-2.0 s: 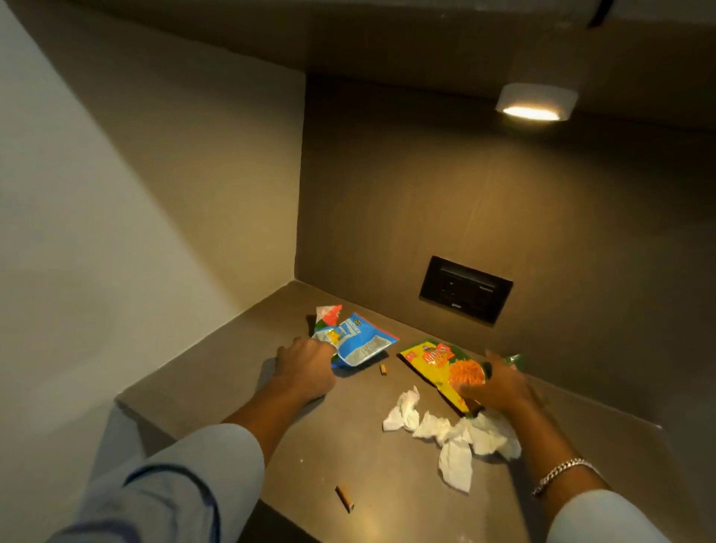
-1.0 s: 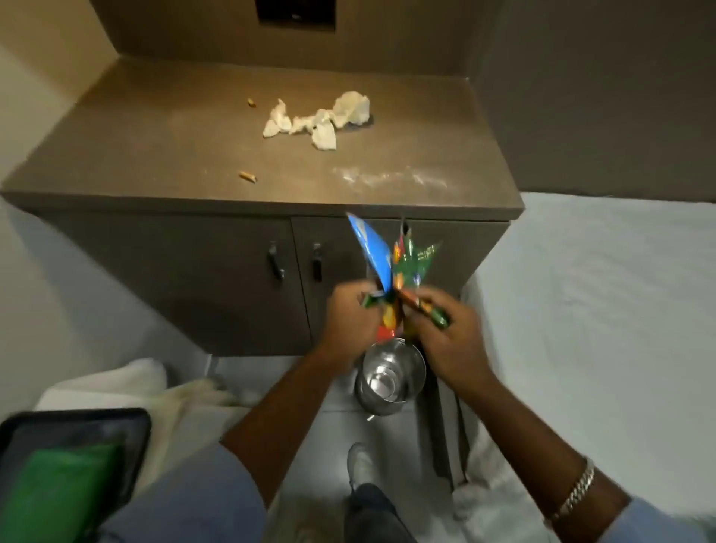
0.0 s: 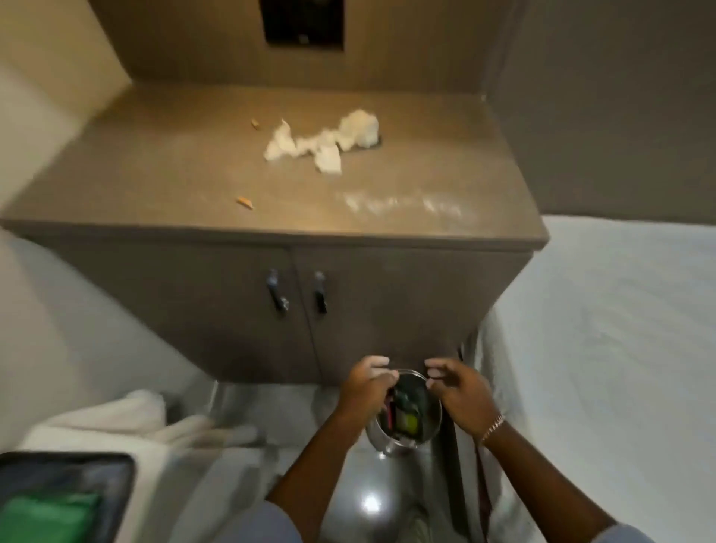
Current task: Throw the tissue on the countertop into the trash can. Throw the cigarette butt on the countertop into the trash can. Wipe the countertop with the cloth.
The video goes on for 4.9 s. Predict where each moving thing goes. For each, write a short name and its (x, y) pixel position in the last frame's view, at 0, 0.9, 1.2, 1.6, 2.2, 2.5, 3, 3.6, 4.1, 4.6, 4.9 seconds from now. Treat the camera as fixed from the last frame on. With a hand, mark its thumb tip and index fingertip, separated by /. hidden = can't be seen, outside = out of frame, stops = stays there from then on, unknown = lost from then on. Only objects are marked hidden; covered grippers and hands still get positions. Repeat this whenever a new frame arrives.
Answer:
crumpled white tissue: (323, 141) (328, 155) (385, 249) (421, 399) (411, 417) stops
longer orange cigarette butt: (244, 203) (244, 203) (244, 203) (244, 203) (244, 203) (244, 203) (293, 214) (366, 231) hidden hidden hidden
short orange cigarette butt: (255, 124) (255, 124) (255, 124) (255, 124) (255, 124) (255, 124) (301, 154) (383, 208) hidden hidden hidden
green cloth: (47, 519) (47, 519) (47, 519) (47, 519) (47, 519) (47, 519) (47, 519) (47, 519) (47, 519) (47, 519) (43, 535)
left hand: (393, 375)/(392, 365) (321, 147)/(320, 142) (370, 238)/(371, 230) (414, 387)/(414, 394) (392, 375)/(405, 362) (293, 226)/(310, 214) (252, 211)/(256, 197) (363, 244)/(369, 240) (407, 407)/(400, 395) (146, 497)/(151, 487) outside
right hand: (431, 386)/(426, 368) (331, 147)/(319, 135) (383, 240)/(372, 219) (420, 400)/(416, 386) (432, 371)/(426, 354) (357, 222)/(348, 217) (255, 130)/(245, 129) (391, 215)/(385, 210) (438, 389)/(434, 383) (228, 467)/(223, 458) outside/(23, 535)

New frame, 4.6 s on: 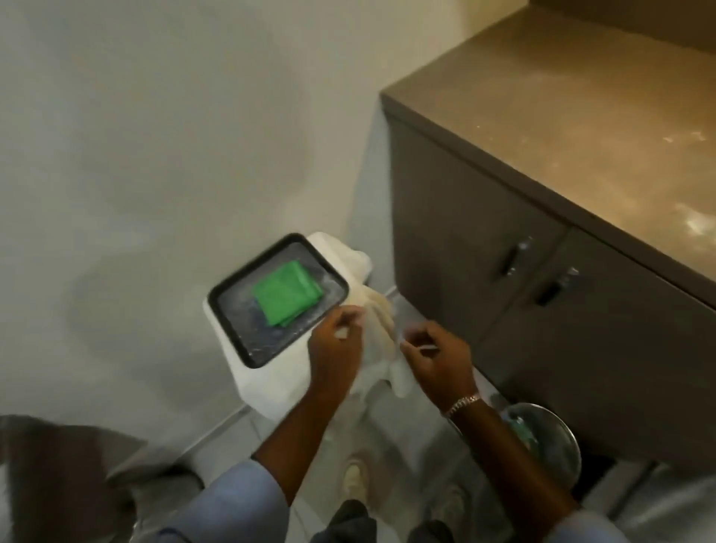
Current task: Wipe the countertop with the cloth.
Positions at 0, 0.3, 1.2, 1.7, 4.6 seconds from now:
blue and red snack wrapper: hidden hidden hidden (462, 396) (511, 376)
yellow and green snack wrapper: (522, 436) (522, 436) (522, 436) (481, 413) (571, 397)
crumpled white tissue: (525, 460) (525, 460) (525, 460) (490, 445) (570, 434)
green cloth: (288, 293) (290, 292) (546, 451) (540, 435) (675, 144)
metal mesh trash can: (540, 447) (540, 447) (528, 447) (496, 410) (596, 388)
left hand: (355, 320)/(360, 317) (277, 302)/(264, 298) (499, 439)/(483, 430) (464, 410)/(464, 390) (549, 379)/(529, 356)
right hand: (402, 348)/(404, 340) (305, 316)/(293, 285) (547, 456)/(556, 445) (540, 437)/(556, 414) outside/(704, 134)

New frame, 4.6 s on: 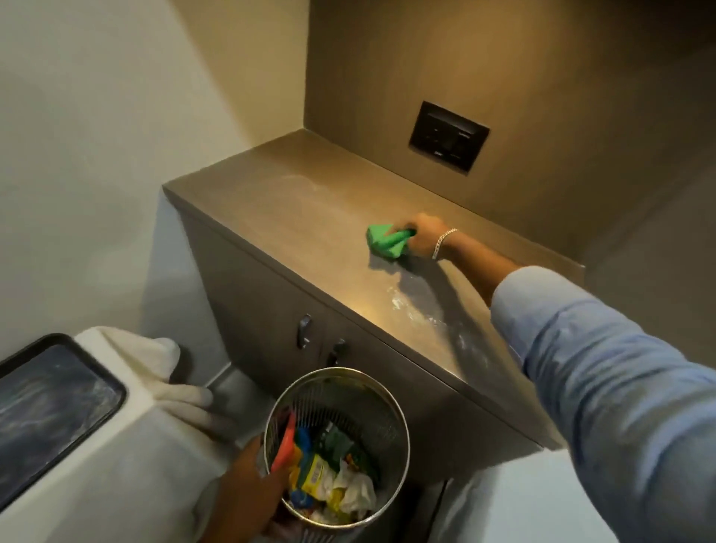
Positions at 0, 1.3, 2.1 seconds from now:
blue and red snack wrapper: (295, 451) (356, 462) (316, 510)
yellow and green snack wrapper: (326, 462) (386, 488) (329, 519)
crumpled white tissue: (354, 489) (397, 523) (343, 537)
green cloth: (388, 241) (442, 355) (365, 528)
metal mesh trash can: (337, 450) (393, 479) (341, 519)
left hand: (304, 452)/(294, 432) (345, 464)/(355, 453) outside/(314, 514)
right hand: (409, 247)/(393, 238) (451, 386)/(449, 355) (370, 538)/(373, 518)

